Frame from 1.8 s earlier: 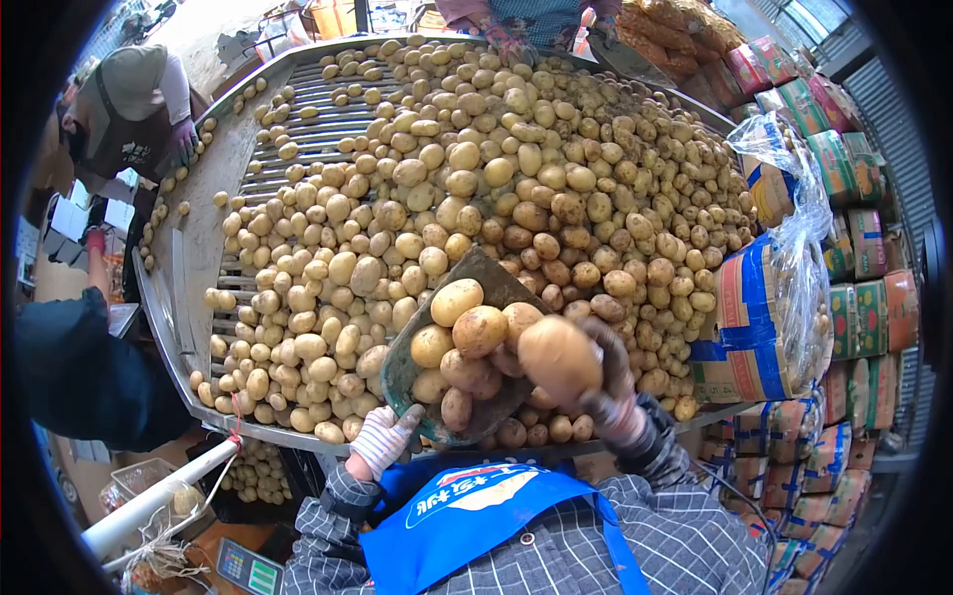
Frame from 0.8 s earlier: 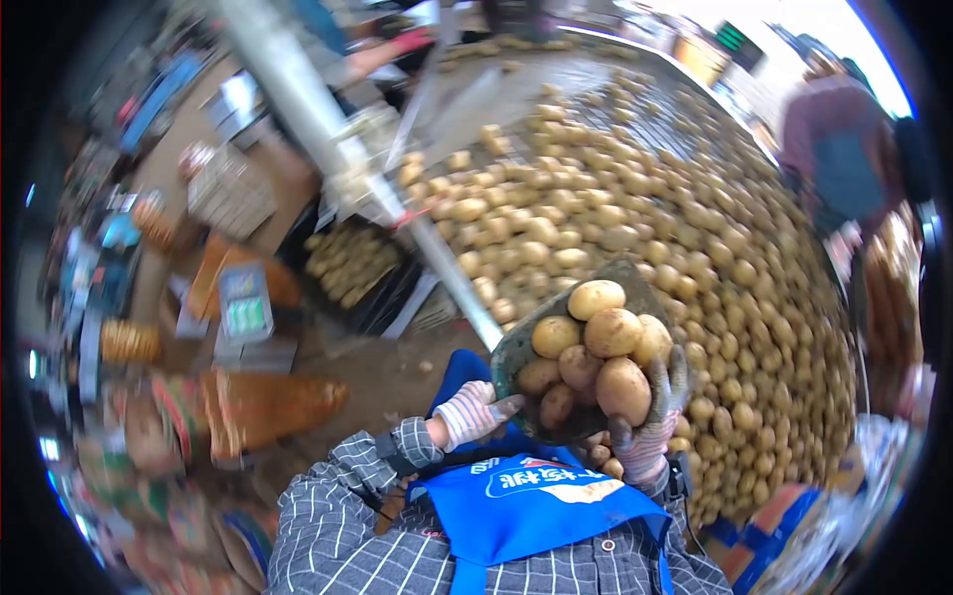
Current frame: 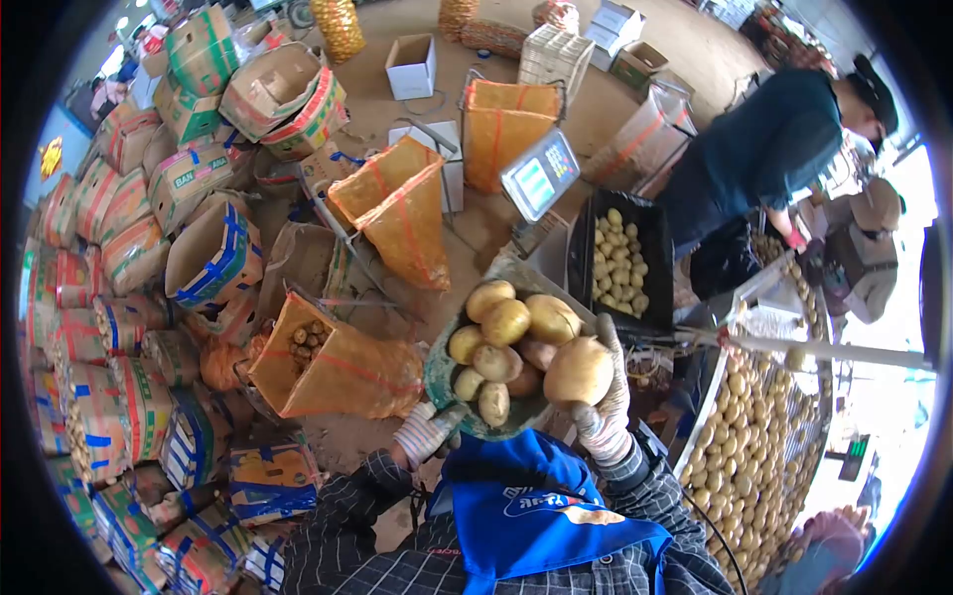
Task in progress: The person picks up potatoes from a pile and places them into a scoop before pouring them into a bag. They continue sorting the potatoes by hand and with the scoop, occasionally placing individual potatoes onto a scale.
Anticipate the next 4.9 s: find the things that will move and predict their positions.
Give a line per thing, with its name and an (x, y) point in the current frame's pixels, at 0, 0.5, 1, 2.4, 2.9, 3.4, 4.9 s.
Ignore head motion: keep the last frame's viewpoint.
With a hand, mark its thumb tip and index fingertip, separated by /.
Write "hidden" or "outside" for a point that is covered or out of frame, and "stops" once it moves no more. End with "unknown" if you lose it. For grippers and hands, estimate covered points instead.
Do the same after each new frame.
green metal scoop: (499, 350) (397, 199) (402, 199) (685, 413) (739, 415) (739, 413) (748, 482)
very large potato: (578, 372) (577, 317) (581, 302) hidden hidden hidden hidden
bunch of large potatoes: (509, 342) (395, 193) hidden hidden hidden hidden hidden
left hand: (461, 407)/(462, 416) (386, 231)/(394, 244) (378, 209)/(391, 235) (645, 426)/(615, 434) (713, 422)/(689, 425) (719, 413)/(693, 414) (731, 476)/(706, 476)
right hand: (575, 416)/(592, 333) (581, 330)/(590, 303) (588, 308)/(590, 291) (695, 512)/(705, 511) (698, 480)/(721, 468) (742, 460)/(748, 468) (721, 527)/(724, 542)

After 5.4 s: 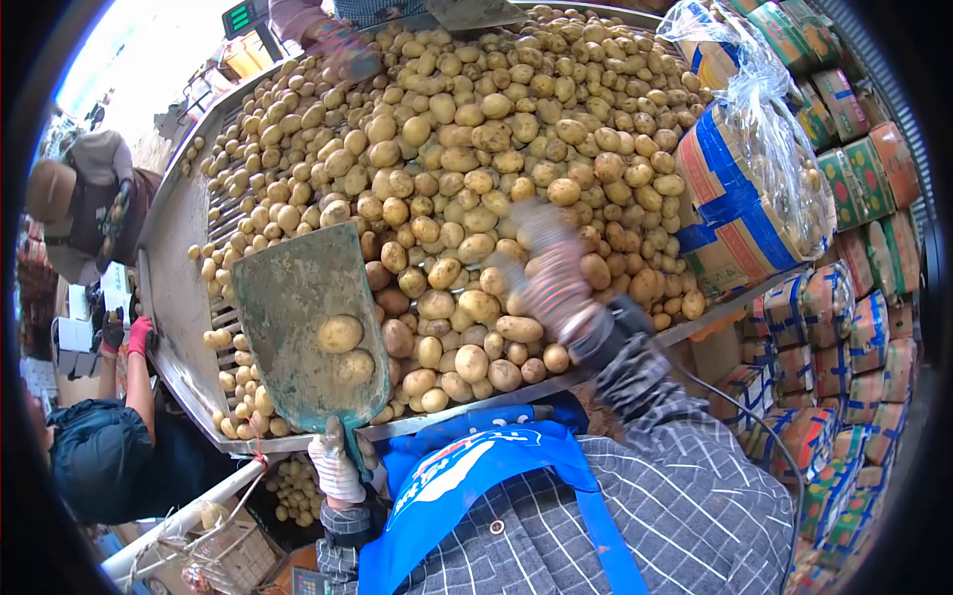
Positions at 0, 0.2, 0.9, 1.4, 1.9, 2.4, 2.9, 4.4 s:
green metal scoop: (310, 327) (315, 319) (333, 310) (406, 321) (424, 301) (435, 302) (433, 305) (373, 463)
round yellow potato: (340, 333) (345, 325) (358, 317) (436, 332) (449, 321) (457, 321) (453, 321) (400, 471)
dirty brown potato: (353, 366) (357, 360) (367, 352) (430, 369) (445, 354) (450, 352) (448, 354) (417, 496)
oval yellow potato: hidden hidden hidden (413, 334) (403, 318) (406, 328) (405, 327) (376, 500)
oval tan potato: (593, 271) (593, 271) (593, 271) (593, 271) (593, 271) (658, 271) (442, 284) (365, 467)
left hand: (328, 416)/(359, 442) (332, 409)/(362, 432) (342, 399)/(367, 424) (394, 404)/(403, 434) (405, 385)/(416, 417) (412, 381)/(423, 412) (412, 379)/(417, 410) (417, 535)/(437, 543)
right hand: (492, 258)/(510, 216) (546, 225)/(570, 181) (476, 338)/(462, 298) (451, 337)/(458, 268) (531, 323)/(545, 271) (682, 271)/(669, 253) (474, 324)/(463, 276) (540, 264)/(542, 230)

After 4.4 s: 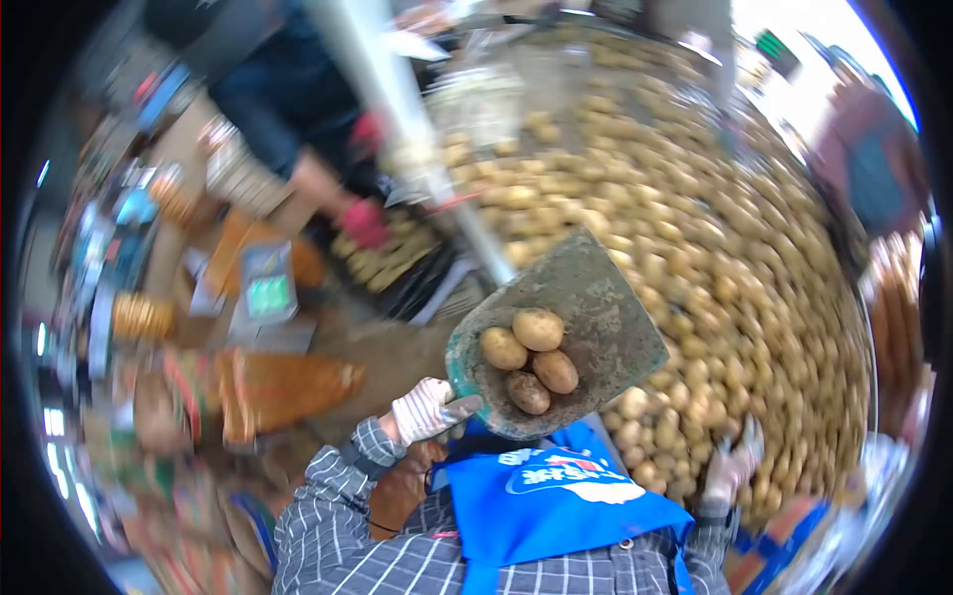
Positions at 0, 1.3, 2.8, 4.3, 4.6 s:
green metal scoop: (554, 339) (268, 365) (580, 293) (607, 300) (615, 308)
left hand: (479, 404)/(462, 422) (261, 393)/(280, 395) (510, 329)/(489, 351) (305, 328)/(312, 325) (503, 312)/(516, 331)
right hand: (731, 427)/(750, 418) (734, 421)/(751, 417) (662, 284)/(677, 255) (599, 329)/(605, 300) (600, 342)/(614, 313)

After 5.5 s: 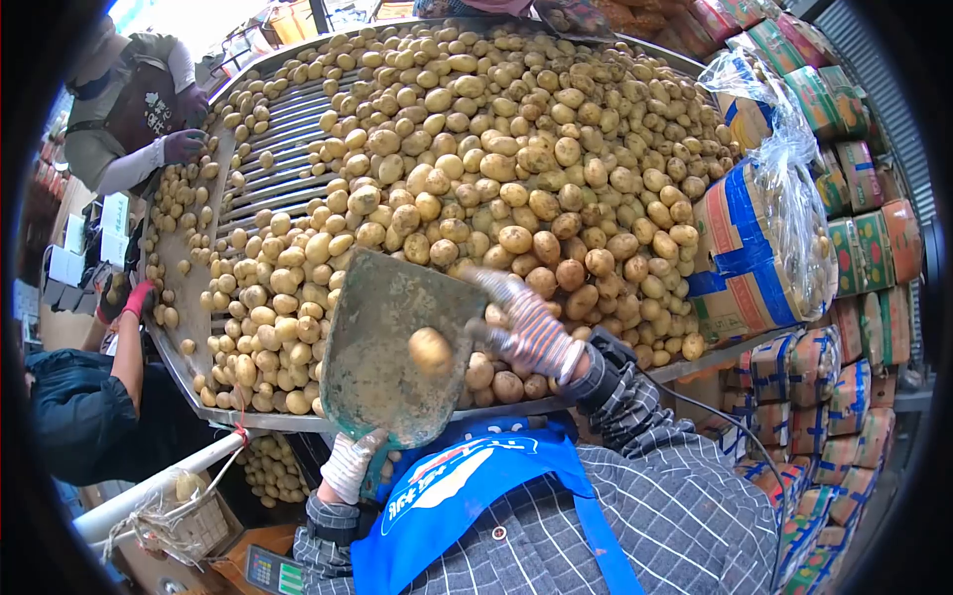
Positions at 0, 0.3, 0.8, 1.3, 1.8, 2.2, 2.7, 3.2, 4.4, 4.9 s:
green metal scoop: (399, 350) (338, 354) (319, 342) (366, 317) (373, 316) (336, 338) (348, 330) (337, 335) (328, 339) (329, 338)
oval golden potato: (430, 350) (329, 412) (343, 362) (378, 349) (365, 357) (323, 389) (336, 375) (327, 376) hidden hidden
oval yellow potato: hidden hidden hidden hidden (389, 335) (338, 362) (356, 351) (349, 352) hidden hidden
oblong spotted potato: hidden hidden hidden hidden hidden (320, 319) (331, 325) (322, 331) (336, 342) hidden
large oblong potato: hidden hidden hidden hidden hidden hidden (450, 281) (433, 302) (366, 376) (348, 578)
left hand: (381, 430)/(387, 430) (347, 437)/(351, 431) (330, 430)/(339, 429) (359, 397)/(367, 406) (362, 397)/(365, 396) (334, 414)/(342, 413) (343, 398)/(354, 405) (338, 407)/(272, 380) (387, 401)/(334, 360) (346, 580)/(348, 581)
right hand: (465, 337)/(470, 271) (430, 291)/(438, 213) (363, 242)/(351, 207) (396, 197)/(407, 179) (473, 192)/(459, 148) (467, 326)/(441, 297) (469, 261)/(444, 276) (455, 280)/(428, 301) (387, 367)/(367, 345) (365, 358)/(330, 341)

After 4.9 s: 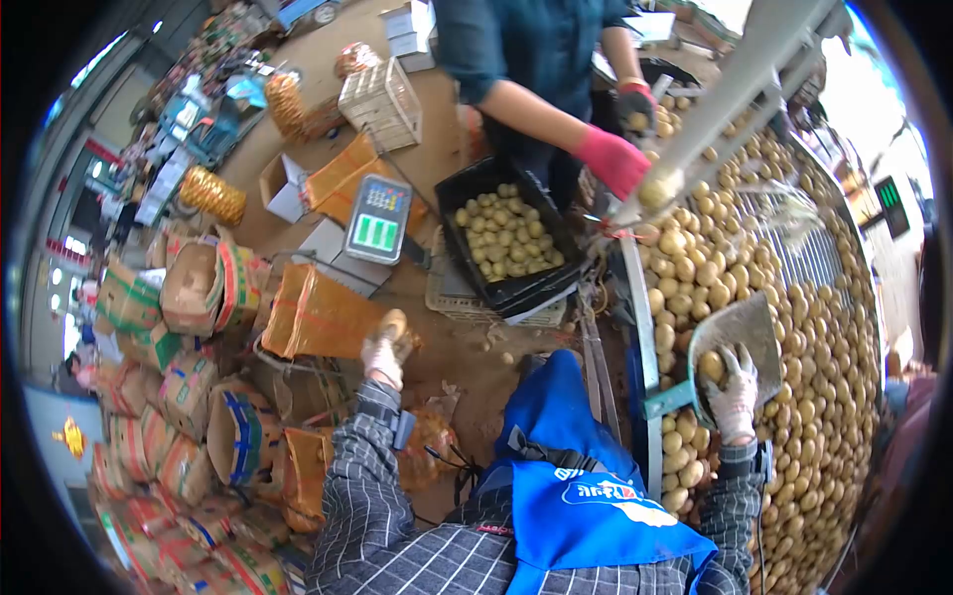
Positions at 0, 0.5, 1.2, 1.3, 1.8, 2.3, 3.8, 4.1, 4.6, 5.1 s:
green metal scoop: (737, 357) (742, 363) (753, 387) (752, 394) (749, 405) (754, 393) (765, 442) (766, 465) (769, 463) (776, 464)
oval golden potato: hidden hidden (723, 383) (725, 389) (722, 396) (727, 388) (740, 426) (744, 447) stops
oval yellow potato: hidden hidden (711, 410) (707, 410) (705, 423) (712, 414) (722, 454) (725, 473) (729, 473) (734, 473)
oblong spotted potato: hidden hidden (742, 386) (742, 395) (737, 408) (739, 404) (748, 446) (748, 468) (753, 467) (757, 468)
plump pale potato: hidden hidden hidden hidden (756, 471) (754, 388) (761, 414) (765, 437) stops
round pale potato: hidden hidden hidden hidden hidden hidden (725, 425) (731, 443) stops
spotted yellow potato: hidden hidden hidden hidden hidden hidden (754, 458) (753, 475) stops
round yellow potato: hidden hidden hidden hidden hidden hidden (808, 522) (771, 474) (774, 451) (779, 452)
left hand: (392, 324)/(384, 322) (524, 309)/(533, 320) (690, 404)/(677, 410) (693, 406)/(678, 412) (687, 414)/(673, 414) (697, 405)/(674, 410) (713, 441)/(699, 439) (719, 456)/(697, 457) (722, 458)/(698, 463) (726, 459)/(703, 463)
right hand: (707, 384)/(723, 351) (711, 385)/(729, 354) (725, 479)/(757, 468) (702, 493)/(730, 480) (752, 487)/(765, 478) (740, 458)/(762, 448) (798, 524)/(815, 518) (783, 511)/(808, 506) (755, 582)/(778, 566) (791, 565)/(786, 542)

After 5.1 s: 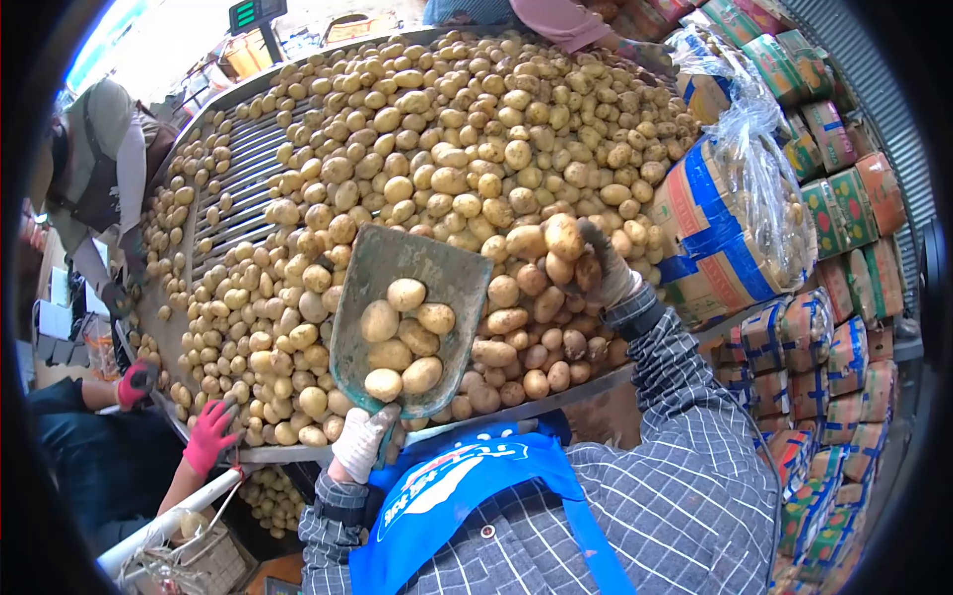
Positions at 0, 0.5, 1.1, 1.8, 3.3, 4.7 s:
green metal scoop: (410, 320) (395, 333) (394, 337) (358, 390) (324, 532) (300, 538)
oval golden potato: (389, 356) (382, 368) (378, 374) (358, 422) hidden hidden
oval yellow potato: (421, 375) (415, 387) (409, 393) (392, 433) (364, 543) hidden
oblong spotted potato: (418, 338) (409, 349) (403, 353) hidden hidden hidden
plump pale potato: (378, 321) (371, 335) (365, 342) (338, 393) (324, 550) hidden
round pale potato: (383, 384) (376, 396) (374, 403) (365, 446) (363, 565) hidden
spotted yellow potato: (435, 318) (424, 330) (419, 333) hidden hidden hidden
round yellow potato: (405, 295) (395, 308) (387, 312) hidden hidden hidden
pair of oblong potatoes: (563, 241) (435, 302) (424, 329) hidden (318, 513) hidden
left hand: (395, 407)/(401, 432) (389, 417)/(400, 430) (389, 423)/(395, 431) (388, 464)/(396, 474) (377, 565)/(387, 567) (337, 553)/(351, 555)
right hand: (587, 224)/(548, 237) (470, 275)/(449, 278) (496, 288)/(502, 252) (384, 408)/(377, 365) (361, 473)/(330, 466) (292, 516)/(280, 526)

